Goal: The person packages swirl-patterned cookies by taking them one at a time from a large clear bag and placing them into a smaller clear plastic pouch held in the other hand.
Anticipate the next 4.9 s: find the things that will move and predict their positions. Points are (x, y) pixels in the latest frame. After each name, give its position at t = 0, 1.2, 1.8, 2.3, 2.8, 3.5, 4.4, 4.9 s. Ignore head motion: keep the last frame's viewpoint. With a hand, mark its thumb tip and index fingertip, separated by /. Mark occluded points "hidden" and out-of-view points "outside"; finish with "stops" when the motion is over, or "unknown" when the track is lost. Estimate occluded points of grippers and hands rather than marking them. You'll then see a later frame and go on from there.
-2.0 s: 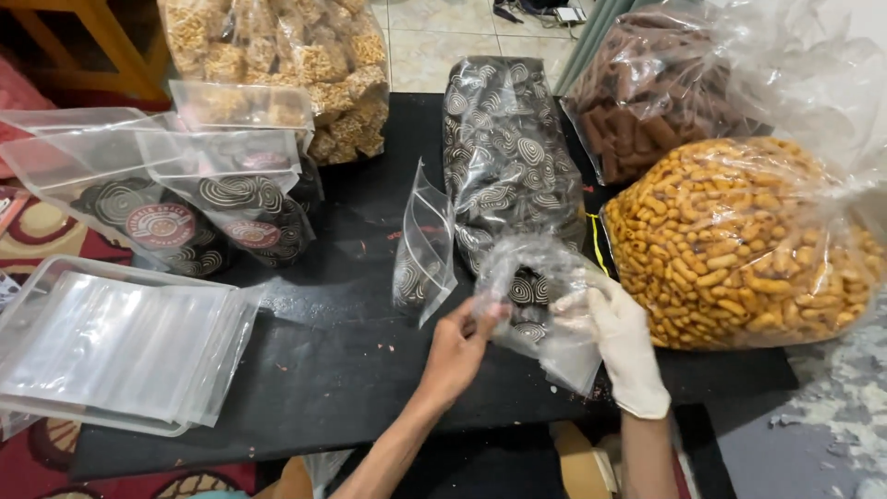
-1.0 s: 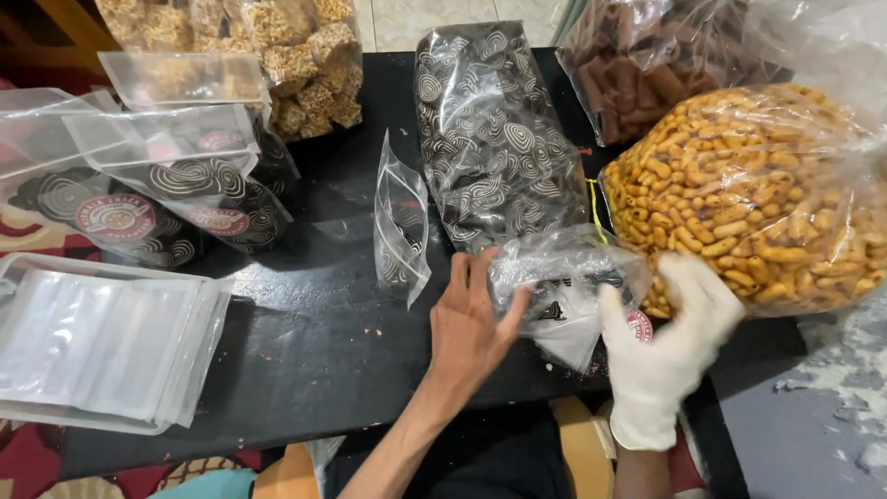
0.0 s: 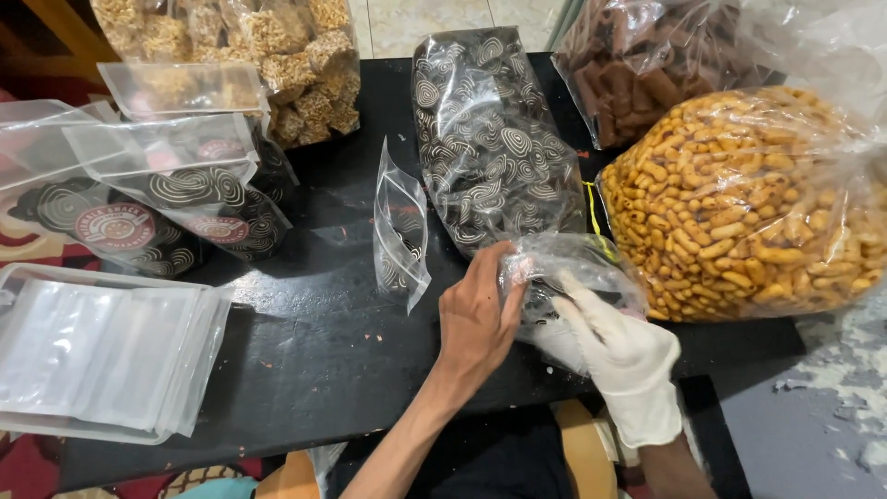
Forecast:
large clear bag of swirl cookies: (502, 177) (508, 184) (511, 188) (515, 185) (512, 179) (507, 171) (501, 174) (443, 176)
small clear zip pouch: (401, 233) (401, 233) (401, 233) (401, 233) (401, 233) (401, 233) (401, 233) (386, 244)
left hand: (518, 276)/(508, 252) (543, 297)/(530, 255) (500, 257)/(515, 255) (538, 299)/(547, 234) (538, 273)/(533, 203) (460, 317)/(505, 258) (483, 360)/(483, 306) (416, 328)/(358, 187)
right hand: (575, 303)/(563, 298) (617, 290)/(666, 229) (610, 235)/(608, 208) (581, 321)/(575, 309) (540, 333)/(542, 256) (511, 301)/(518, 226) (542, 291)/(542, 282) (572, 281)/(571, 262)

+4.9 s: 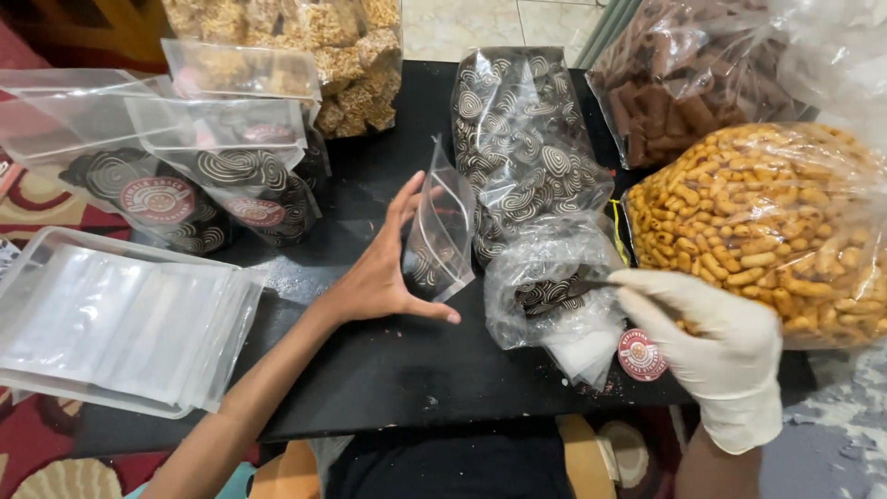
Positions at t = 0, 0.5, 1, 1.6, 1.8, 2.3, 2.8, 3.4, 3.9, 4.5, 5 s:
dark swirl cookie: (593, 283) (443, 195) hidden hidden hidden hidden hidden hidden hidden hidden hidden
dark swirl cookie: hidden hidden hidden (561, 283) (534, 223) (447, 199) hidden hidden hidden hidden hidden
dark swirl cookie: hidden hidden hidden hidden hidden hidden hidden (539, 291) (456, 191) hidden hidden
left hand: (456, 322)/(418, 177) (447, 310)/(427, 193) (443, 310)/(427, 195) (444, 313)/(429, 198) stops
right hand: (621, 293)/(622, 275) (505, 181)/(494, 172) (551, 312)/(548, 285) (591, 303)/(582, 280) (612, 241)/(582, 222) (484, 204)/(455, 198) (534, 316)/(524, 283) (559, 306)/(554, 287) (508, 211)/(465, 197) (527, 301)/(541, 285) (549, 289)/(546, 277)

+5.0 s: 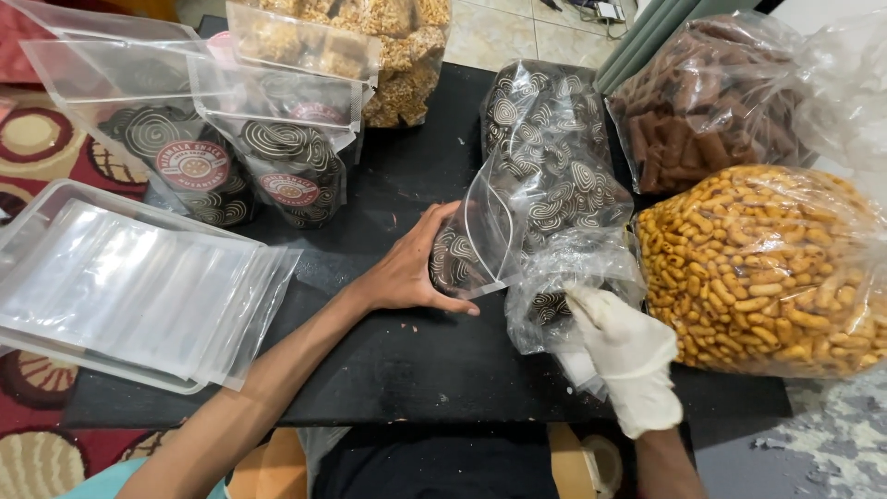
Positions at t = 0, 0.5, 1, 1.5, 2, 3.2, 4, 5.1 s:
right hand: (570, 301)/(569, 290) (600, 215)/(595, 207) (583, 320)/(573, 297) (556, 302)/(569, 294) (587, 337)/(575, 310) (534, 309)/(553, 303) (597, 300)/(606, 268) (553, 307)/(571, 299)

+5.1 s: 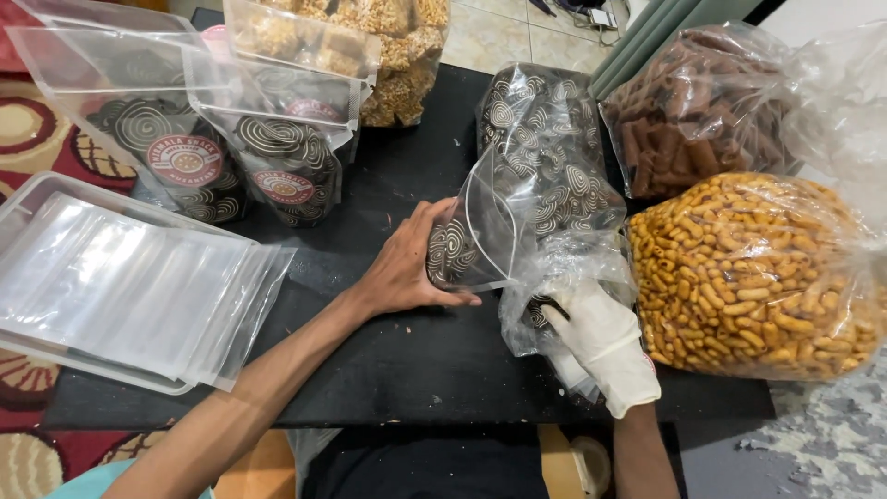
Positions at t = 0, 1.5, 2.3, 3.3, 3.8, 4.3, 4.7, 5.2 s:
right hand: (548, 309)/(566, 301) (579, 293)/(578, 284) (578, 318)/(577, 298) (564, 317)/(556, 299) (522, 308)/(549, 309) (554, 316)/(544, 295) (614, 244)/(643, 222) (588, 284)/(592, 266)

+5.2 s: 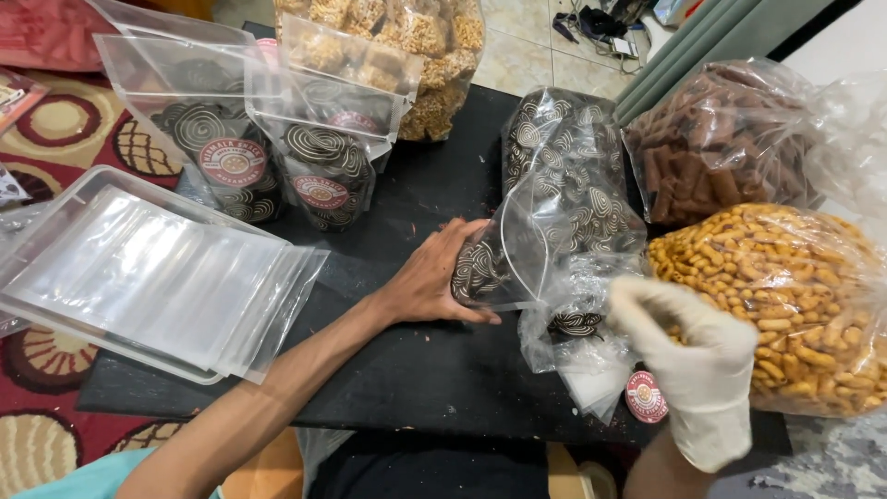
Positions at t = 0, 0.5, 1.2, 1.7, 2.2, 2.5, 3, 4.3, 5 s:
right hand: (615, 300)/(620, 282) (554, 323)/(569, 307) (582, 357)/(569, 343) (600, 260)/(616, 253) (609, 329)/(605, 315) (547, 318)/(571, 324) (562, 334)/(560, 315) (589, 352)/(574, 332) (566, 326)/(567, 319)

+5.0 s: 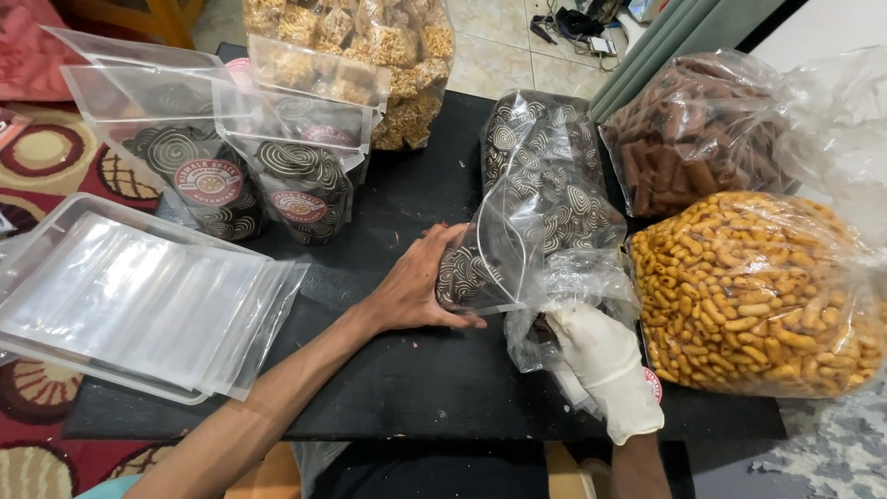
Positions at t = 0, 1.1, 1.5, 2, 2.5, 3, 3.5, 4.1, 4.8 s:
dark swirl cookie: hidden hidden hidden (551, 323) (560, 227) hidden hidden hidden hidden
dark swirl cookie: hidden hidden hidden hidden hidden hidden hidden (545, 325) (529, 237)
right hand: (551, 324)/(551, 316) (578, 264)/(575, 239) (545, 337)/(542, 308) (551, 334)/(549, 311) (568, 247)/(579, 227) (569, 351)/(558, 336) (538, 322)/(552, 317) (566, 336)/(568, 320) (563, 254)/(550, 225)

